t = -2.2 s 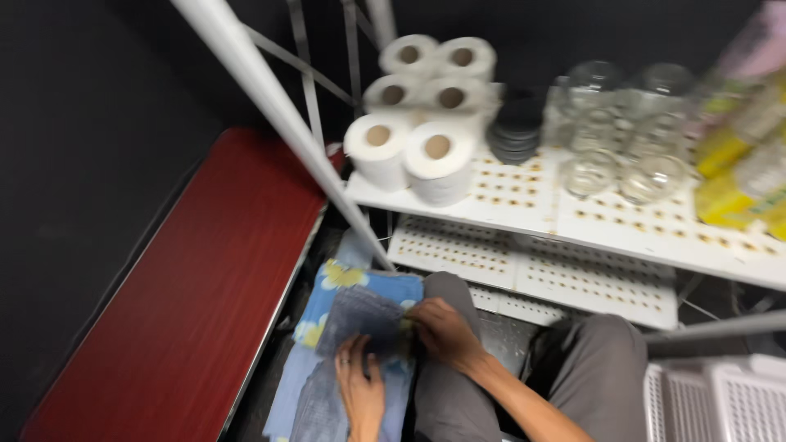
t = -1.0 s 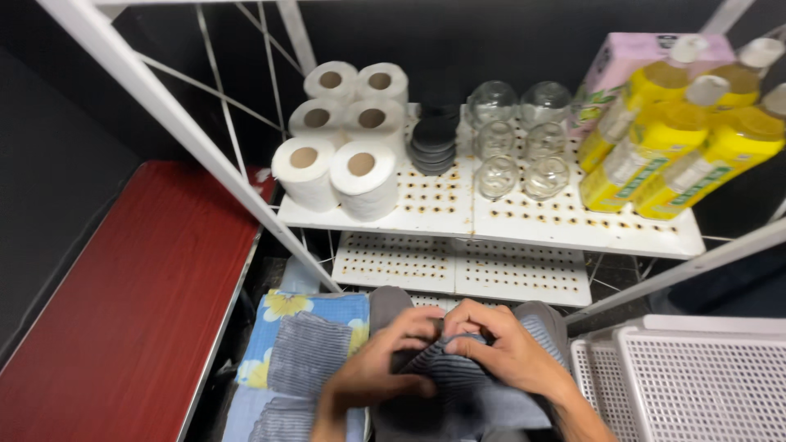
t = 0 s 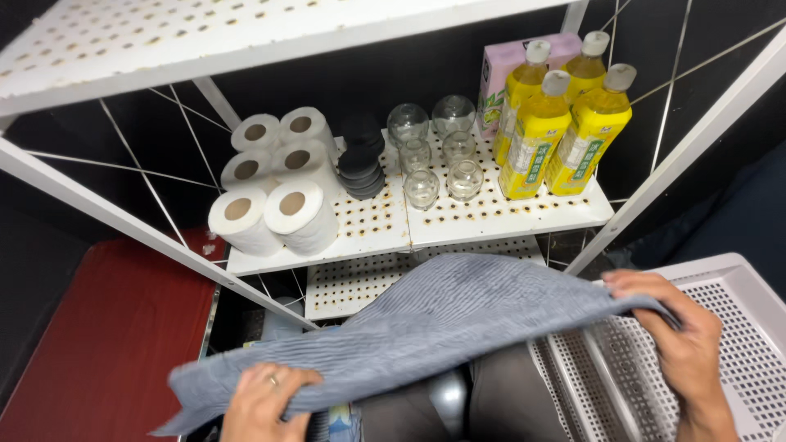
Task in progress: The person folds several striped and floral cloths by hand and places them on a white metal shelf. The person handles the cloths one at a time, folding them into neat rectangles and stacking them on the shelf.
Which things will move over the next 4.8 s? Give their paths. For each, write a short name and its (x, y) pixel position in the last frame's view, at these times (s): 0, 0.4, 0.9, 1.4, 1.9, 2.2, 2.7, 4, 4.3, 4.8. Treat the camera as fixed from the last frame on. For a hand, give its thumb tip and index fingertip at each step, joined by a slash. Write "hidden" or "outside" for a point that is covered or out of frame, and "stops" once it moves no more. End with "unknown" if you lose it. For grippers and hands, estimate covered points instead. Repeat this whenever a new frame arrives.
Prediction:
gray-blue striped cloth: (424, 325) (508, 411) (448, 392) (446, 377) (441, 330) (428, 331) (430, 309) (460, 376) (476, 416) (469, 393)
left hand: (298, 419)/(317, 390) (433, 438)/(445, 386) (423, 379)/(442, 380) (395, 355)/(403, 367) (358, 349)/(342, 348) (326, 337)/(316, 349) (322, 324)/(308, 311) outside outside (403, 386)/(394, 391)
right hand: (630, 310)/(616, 306) (617, 334)/(609, 326) (538, 389)/(527, 412) (524, 353)/(517, 350) (543, 319)/(553, 277) (537, 285)/(536, 288) (537, 286)/(527, 273) (566, 430)/(549, 409) outside (528, 361)/(541, 376)

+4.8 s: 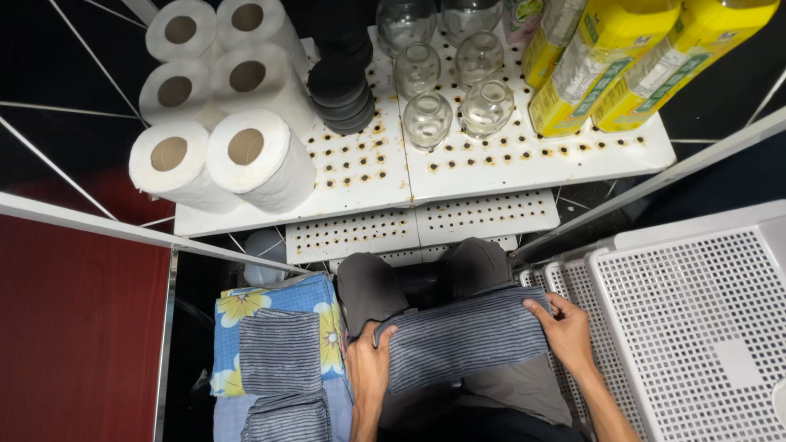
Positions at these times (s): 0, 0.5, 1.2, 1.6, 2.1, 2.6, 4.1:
gray-blue striped cloth: (464, 340) (478, 331) (519, 331) (512, 336) (486, 312) (505, 290) (518, 220)
left hand: (395, 333)/(385, 337) (475, 328)/(464, 290) (515, 392)/(507, 376) (521, 405)/(527, 364) (476, 317)/(473, 315) (486, 305)/(458, 280) (509, 231)/(500, 207)
right hand: (529, 309)/(540, 324) (524, 353)/(521, 342) (579, 414)/(570, 405) (561, 389)/(554, 361) (496, 304)/(483, 284) (525, 312)/(544, 275) (534, 223)/(536, 202)

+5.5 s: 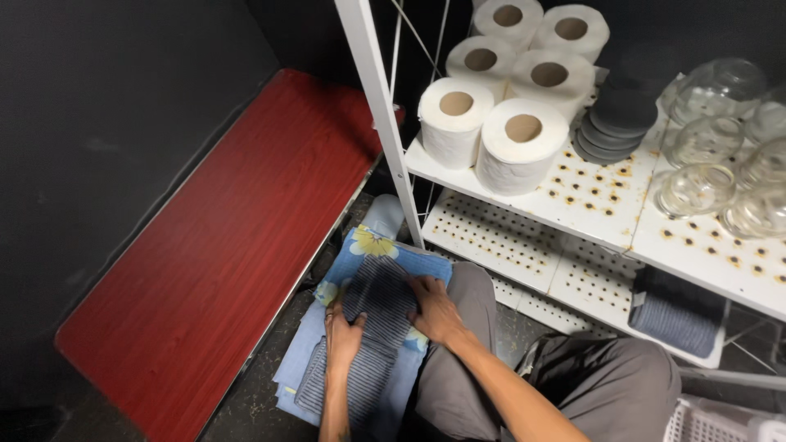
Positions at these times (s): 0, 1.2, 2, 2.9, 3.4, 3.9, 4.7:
gray-blue striped cloth: (378, 307) (638, 380) (601, 430) (536, 359) (520, 365) (514, 361) (444, 335)
left hand: (367, 317)/(343, 289) (592, 386)/(601, 383) (424, 340)/(445, 357) (493, 345)/(504, 325) (509, 378)/(512, 346) outside/(586, 399) (398, 367)/(397, 366)
right hand: (411, 320)/(406, 281) (558, 411)/(576, 419) outside (627, 411)/(642, 386) (640, 434)/(633, 434) (658, 434)/(645, 429) (471, 308)/(462, 296)

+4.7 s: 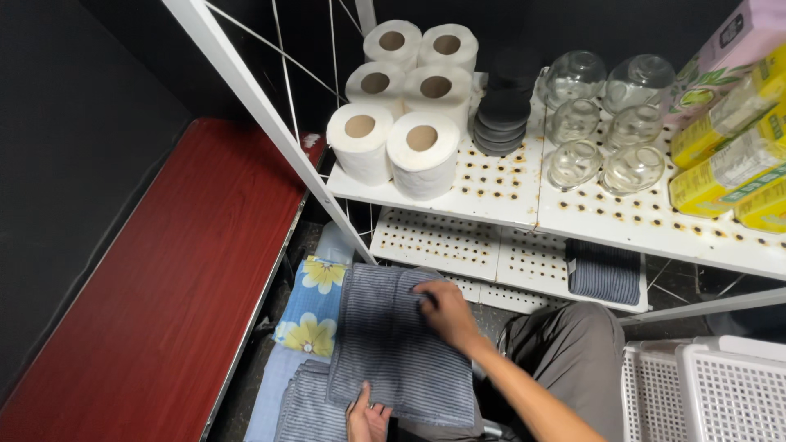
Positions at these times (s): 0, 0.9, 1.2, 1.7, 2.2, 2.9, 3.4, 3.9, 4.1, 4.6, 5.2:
gray-blue striped cloth: (400, 344) (396, 351) (402, 348) (402, 341) (401, 357) (403, 388) (461, 363) (523, 373) (533, 375) (553, 387) (486, 346)
left hand: (369, 390)/(369, 390) (332, 413)/(323, 406) (345, 309)/(332, 288) (356, 280)/(354, 274) (339, 314)/(336, 302) (348, 380)/(352, 346) (394, 353)/(395, 345) (454, 347)/(441, 318) (519, 373)/(516, 348) (549, 407)/(544, 351) (472, 336)/(474, 319)
right hand: (422, 312)/(412, 302) (439, 287)/(440, 291) (454, 303)/(455, 301) (462, 293)/(467, 289) (484, 317)/(482, 304) (458, 387)/(459, 357) (529, 362)/(538, 343) (573, 396)/(602, 372) (557, 395)/(575, 363) (552, 409)/(567, 395) (476, 397)/(470, 375)

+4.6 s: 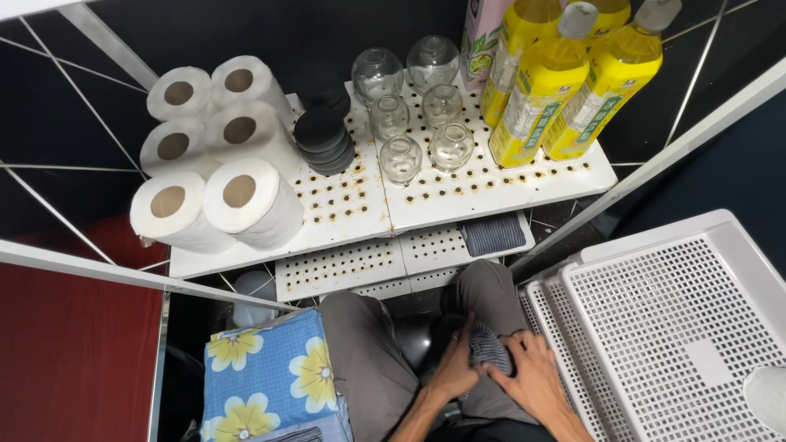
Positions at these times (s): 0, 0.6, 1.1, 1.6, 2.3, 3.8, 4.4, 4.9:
gray-blue striped cloth: (486, 349) (410, 348) (344, 417) (364, 388) (349, 372) (338, 372) (319, 387) (326, 375)
left hand: (487, 371)/(468, 320) (393, 346)/(394, 325) (313, 407)/(325, 389) (295, 396)/(291, 398) (290, 392)/(285, 393) (352, 385)/(352, 358) (304, 409)/(303, 399) (327, 393)/(303, 370)
right hand: (493, 369)/(500, 349) (416, 404)/(403, 385) (394, 407)/(387, 385) (422, 377)/(434, 357) (403, 372)/(411, 360) (378, 359)/(375, 336) (325, 376)/(306, 370) (338, 378)/(339, 342)

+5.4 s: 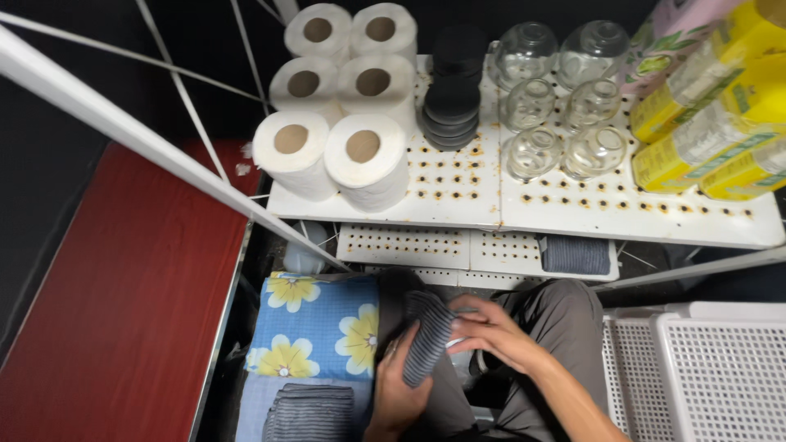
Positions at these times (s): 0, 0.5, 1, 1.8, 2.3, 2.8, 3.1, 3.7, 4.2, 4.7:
gray-blue striped cloth: (426, 334) (550, 352) (594, 278) (579, 327) (586, 261) (588, 261) (591, 263) (579, 257) stops
gray-blue striped cloth: (309, 414) (309, 414) (309, 414) (309, 414) (309, 414) (309, 414) (309, 414) (309, 414) (318, 430) (334, 392)
left hand: (429, 374)/(420, 336) (497, 347)/(495, 315) (563, 263)/(530, 250) (519, 342)/(526, 327) (566, 245)/(549, 222) (573, 242)/(560, 216) (574, 246)/(561, 221) (403, 381)/(409, 367) outside/(275, 439) (309, 411)/(295, 398)
right hand: (453, 332)/(446, 316) (560, 356)/(560, 330) (600, 268)/(609, 237) (581, 354)/(617, 320) (602, 227)/(625, 202) (602, 256)/(601, 227) (601, 265)/(606, 246) (419, 357)/(405, 357) (348, 433)/(329, 402) (363, 363)/(356, 358)

